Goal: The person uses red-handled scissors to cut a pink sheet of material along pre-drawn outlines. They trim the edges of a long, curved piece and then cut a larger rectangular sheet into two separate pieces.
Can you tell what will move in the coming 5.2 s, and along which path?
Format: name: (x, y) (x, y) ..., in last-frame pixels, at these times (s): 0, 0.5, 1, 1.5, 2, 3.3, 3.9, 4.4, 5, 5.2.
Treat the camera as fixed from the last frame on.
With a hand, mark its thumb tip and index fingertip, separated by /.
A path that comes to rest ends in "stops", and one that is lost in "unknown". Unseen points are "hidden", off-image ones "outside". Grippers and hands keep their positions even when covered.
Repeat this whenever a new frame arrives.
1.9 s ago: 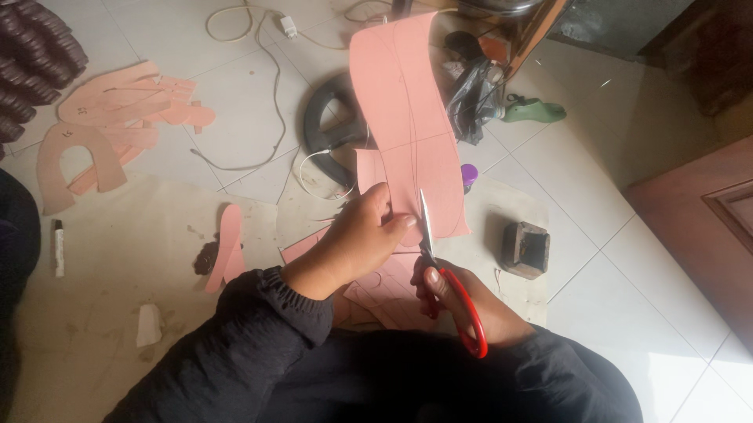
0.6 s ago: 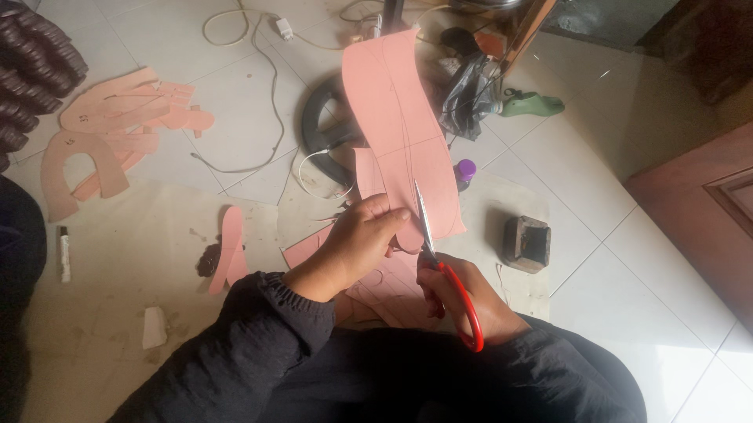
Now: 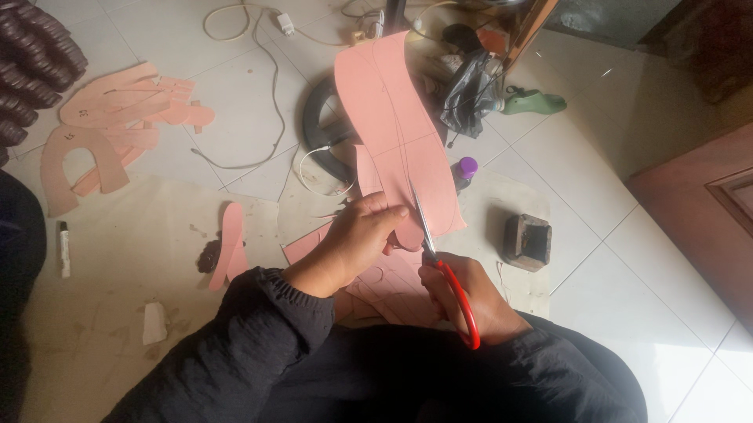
red-handled scissors: (437, 262) (436, 261) (448, 269) (452, 264) (449, 262) (450, 267) (448, 264) (455, 265) (453, 260) (451, 260)
long curved pink sheet piece: (397, 141) (392, 138) (404, 154) (399, 149) (396, 148) (406, 159) (400, 159) (410, 161) (403, 155) (399, 154)
left hand: (404, 210)/(409, 218) (394, 194)/(397, 206) (408, 208)/(412, 209) (409, 205)/(409, 206) (406, 203)/(403, 203) (414, 211)/(417, 214) (407, 209)/(412, 211) (419, 211)/(422, 214) (413, 208)/(415, 209) (396, 182)/(401, 183)
right hand: (424, 271)/(432, 294) (424, 271)/(435, 294) (432, 280)/(430, 292) (441, 278)/(443, 291) (437, 276)/(447, 292) (436, 281)/(448, 307) (440, 276)/(448, 299) (438, 274)/(443, 292) (438, 266)/(448, 291) (434, 274)/(452, 298)

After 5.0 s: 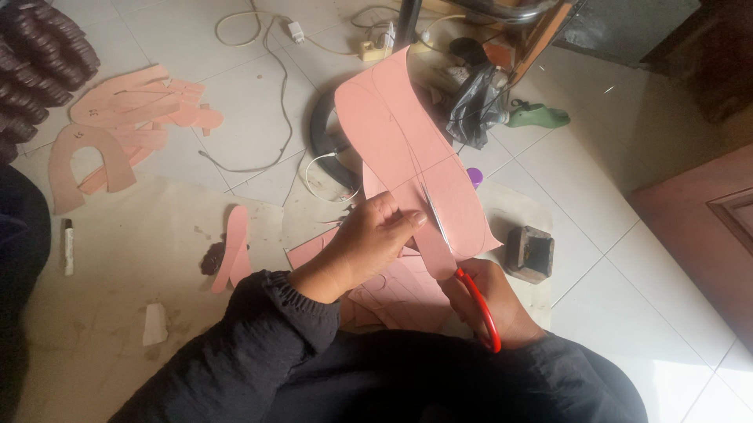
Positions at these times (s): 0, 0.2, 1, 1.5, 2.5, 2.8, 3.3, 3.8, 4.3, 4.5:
red-handled scissors: (458, 270) (456, 270) (436, 273) (435, 279) (440, 268) (435, 267) (448, 265) (464, 270) stops
long curved pink sheet piece: (412, 165) (409, 164) (399, 160) (400, 170) (398, 168) (395, 156) (409, 179) (419, 178) stops
left hand: (420, 217)/(422, 219) (405, 191)/(409, 192) (392, 187)/(384, 180) (390, 191)/(376, 186) (390, 190)/(384, 183) (384, 183)/(371, 168) (403, 204)/(404, 186) (420, 210)/(413, 190) (420, 211)/(406, 201) (418, 210)/(407, 198)
right hand: (443, 275)/(452, 301) (439, 283)/(456, 308) (433, 286)/(419, 301) (437, 297)/(419, 307) (427, 279)/(426, 295) (432, 273)/(419, 300) (444, 268)/(428, 294) (444, 276)/(442, 292) (447, 273)/(449, 293) (448, 279)/(449, 293)

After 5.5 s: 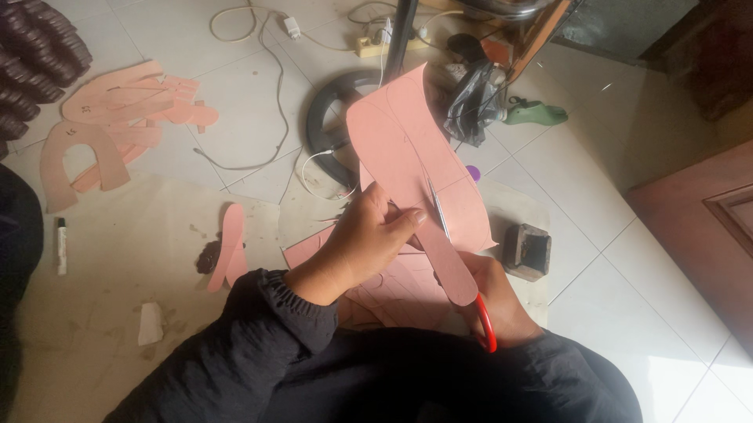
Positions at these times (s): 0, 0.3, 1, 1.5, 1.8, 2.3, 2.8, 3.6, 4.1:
long curved pink sheet piece: (415, 186) (413, 186) (421, 210) (419, 209) (418, 210) (429, 228) (426, 226) (439, 239) (436, 237)
left hand: (421, 213)/(416, 197) (418, 213)/(414, 198) (416, 207)/(408, 202) (413, 204)/(401, 203) (412, 204)/(397, 206) (424, 218)/(410, 215) (420, 214)/(406, 215) (434, 228)/(426, 226) (431, 226)/(424, 225)

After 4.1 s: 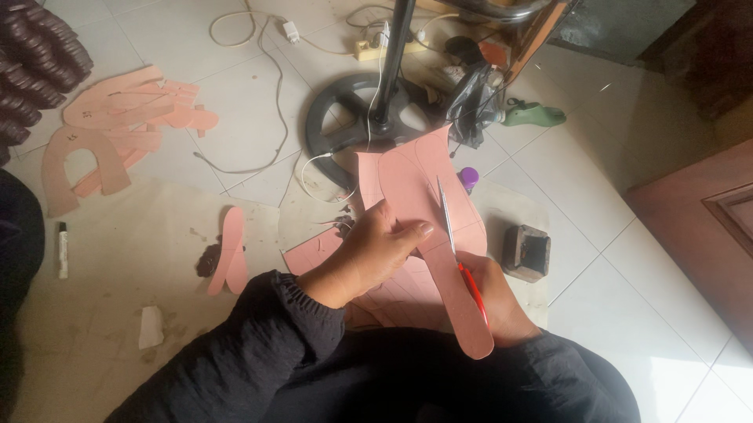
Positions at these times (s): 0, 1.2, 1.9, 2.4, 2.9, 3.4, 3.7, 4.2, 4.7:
long curved pink sheet piece: (434, 239) (434, 258) (431, 258) (428, 258) (431, 279) (430, 278) (430, 278) (434, 290) (433, 289)
left hand: (428, 227)/(423, 227) (424, 214)/(405, 216) (422, 213)/(401, 216) (419, 214)/(394, 219) (430, 230)/(415, 223) (427, 227)/(414, 222) (428, 228)/(414, 223) (436, 241)/(422, 233) (435, 239)/(423, 226)
right hand: (439, 284)/(437, 281) (438, 282)/(434, 278) (449, 283)/(441, 284) (451, 271)/(451, 284) (447, 280)/(438, 283) (445, 280)/(438, 290) (448, 280)/(442, 290) stops

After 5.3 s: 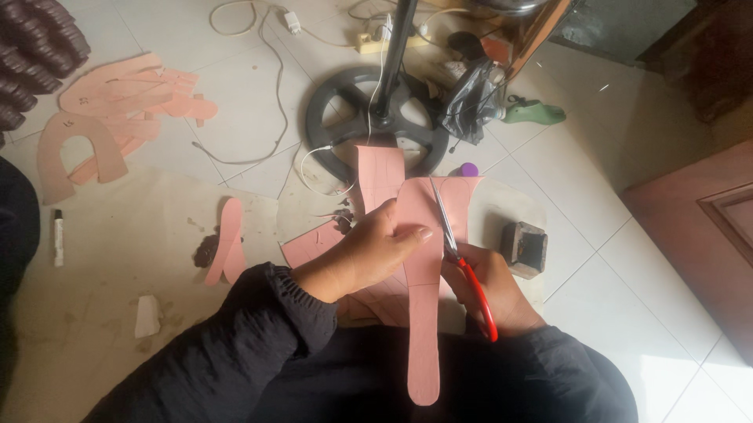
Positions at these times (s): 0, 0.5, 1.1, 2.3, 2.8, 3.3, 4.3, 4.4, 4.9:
long curved pink sheet piece: (424, 283) (408, 283) (409, 290) (402, 293) (402, 290) (394, 297) (379, 291) (379, 292) (367, 287)
left hand: (427, 231)/(414, 224) (426, 209)/(417, 201) (432, 215)/(421, 206) (431, 224)/(419, 216) (430, 215)/(422, 207) (439, 228)/(429, 222) (429, 228)/(418, 207) (433, 234)/(420, 205) (426, 236)/(424, 212)
right hand: (445, 269)/(441, 271) (429, 274)/(419, 268) (443, 277)/(434, 286) (438, 269)/(432, 275) (434, 260)/(427, 265) (441, 269)/(433, 270) (440, 261)/(442, 270) (442, 267)/(441, 269) (444, 267)/(452, 273)

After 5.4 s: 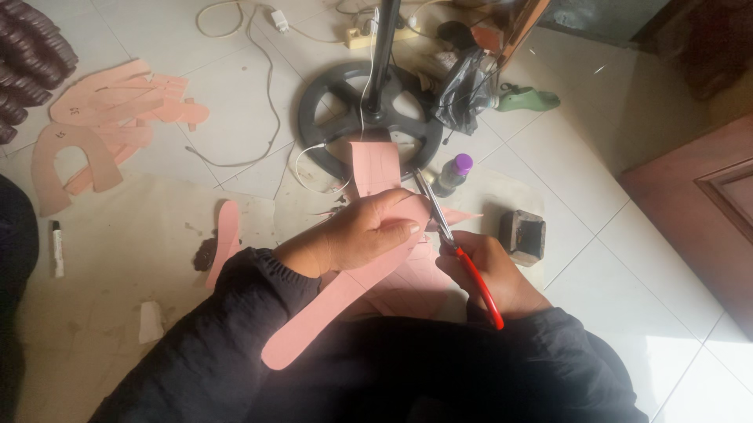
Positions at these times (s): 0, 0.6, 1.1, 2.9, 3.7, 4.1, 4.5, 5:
red-handled scissors: (453, 244) (474, 232) (452, 233) (529, 197) (533, 204) (524, 203) (553, 205) (534, 218)
long curved pink sheet piece: (354, 281) (359, 279) (385, 212) (244, 235) stops
left hand: (410, 230)/(424, 206) (411, 226)/(419, 202) (374, 149)/(374, 140) outside (568, 414)/(568, 405) outside (384, 207)/(379, 203) (365, 268)/(366, 262)
right hand: (443, 263)/(450, 268) (459, 244)/(457, 251) (418, 266)/(420, 265) (493, 206)/(494, 212) (496, 216)/(499, 221) (489, 215)/(494, 220) (506, 220)/(509, 225) (488, 235)/(496, 237)

